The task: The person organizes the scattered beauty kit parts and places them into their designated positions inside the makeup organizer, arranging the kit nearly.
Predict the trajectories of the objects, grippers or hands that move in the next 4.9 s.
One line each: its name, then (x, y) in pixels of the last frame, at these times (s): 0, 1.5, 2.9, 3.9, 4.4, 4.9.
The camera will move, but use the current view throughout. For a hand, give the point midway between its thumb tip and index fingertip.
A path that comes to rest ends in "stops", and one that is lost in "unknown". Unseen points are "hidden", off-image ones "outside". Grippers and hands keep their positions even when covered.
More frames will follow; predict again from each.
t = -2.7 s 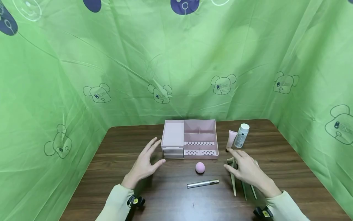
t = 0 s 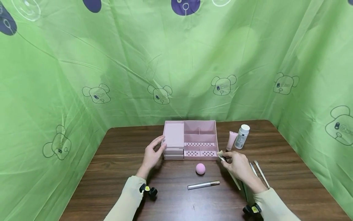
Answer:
cream-handled wide makeup brush: (230, 171) (197, 140) (179, 130) (172, 129) (169, 131) (168, 136)
right hand: (223, 159) (192, 128) (175, 120) (170, 117) (168, 120) (168, 121)

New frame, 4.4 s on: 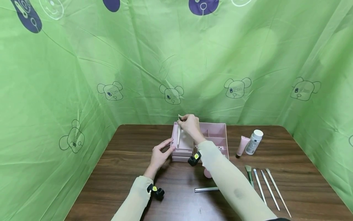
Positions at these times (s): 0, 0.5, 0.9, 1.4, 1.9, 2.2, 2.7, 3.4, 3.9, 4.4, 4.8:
right hand: (178, 121) (178, 122) (179, 123) (183, 123) (185, 124) (190, 125) (197, 127) (208, 132) (218, 135) (230, 140) (235, 143)

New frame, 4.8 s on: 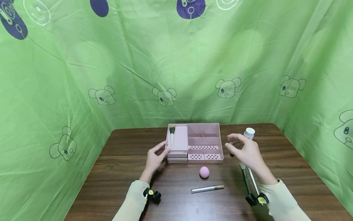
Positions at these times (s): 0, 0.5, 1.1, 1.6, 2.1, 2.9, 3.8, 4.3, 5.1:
right hand: (228, 142) (234, 148) (239, 153) (243, 154) (246, 159) (242, 165) (240, 175) (240, 175) (238, 169)

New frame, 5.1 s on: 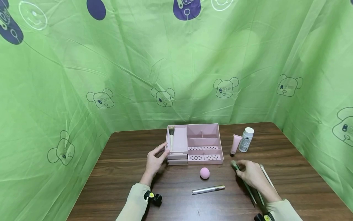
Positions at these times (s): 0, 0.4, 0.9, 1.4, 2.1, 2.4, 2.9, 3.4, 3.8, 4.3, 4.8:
green-handled makeup brush: (245, 183) (240, 179) (235, 174) (231, 167) (223, 160) (218, 156) (210, 150) (203, 146) (198, 144) (193, 140) (189, 137)
right hand: (238, 169) (233, 165) (229, 161) (225, 155) (219, 148) (213, 144) (205, 138) (198, 134) (193, 132) (187, 129) (184, 126)

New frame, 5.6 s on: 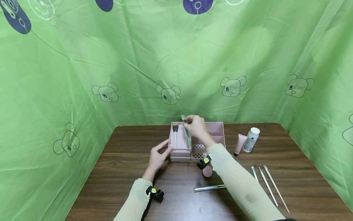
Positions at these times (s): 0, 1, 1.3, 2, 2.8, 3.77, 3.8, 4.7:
green-handled makeup brush: (186, 131) (179, 135) stops
right hand: (183, 122) (180, 121) (180, 122) (185, 122) (192, 125) (207, 129) (207, 129) (224, 132)

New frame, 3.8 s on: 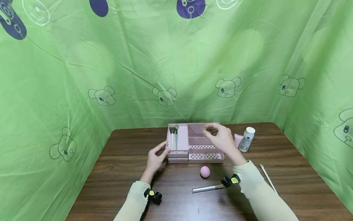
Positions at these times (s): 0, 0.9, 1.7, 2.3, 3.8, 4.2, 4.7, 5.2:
right hand: (204, 130) (220, 132) (240, 134) (253, 139) (269, 153) (269, 157) (266, 164) (262, 168)

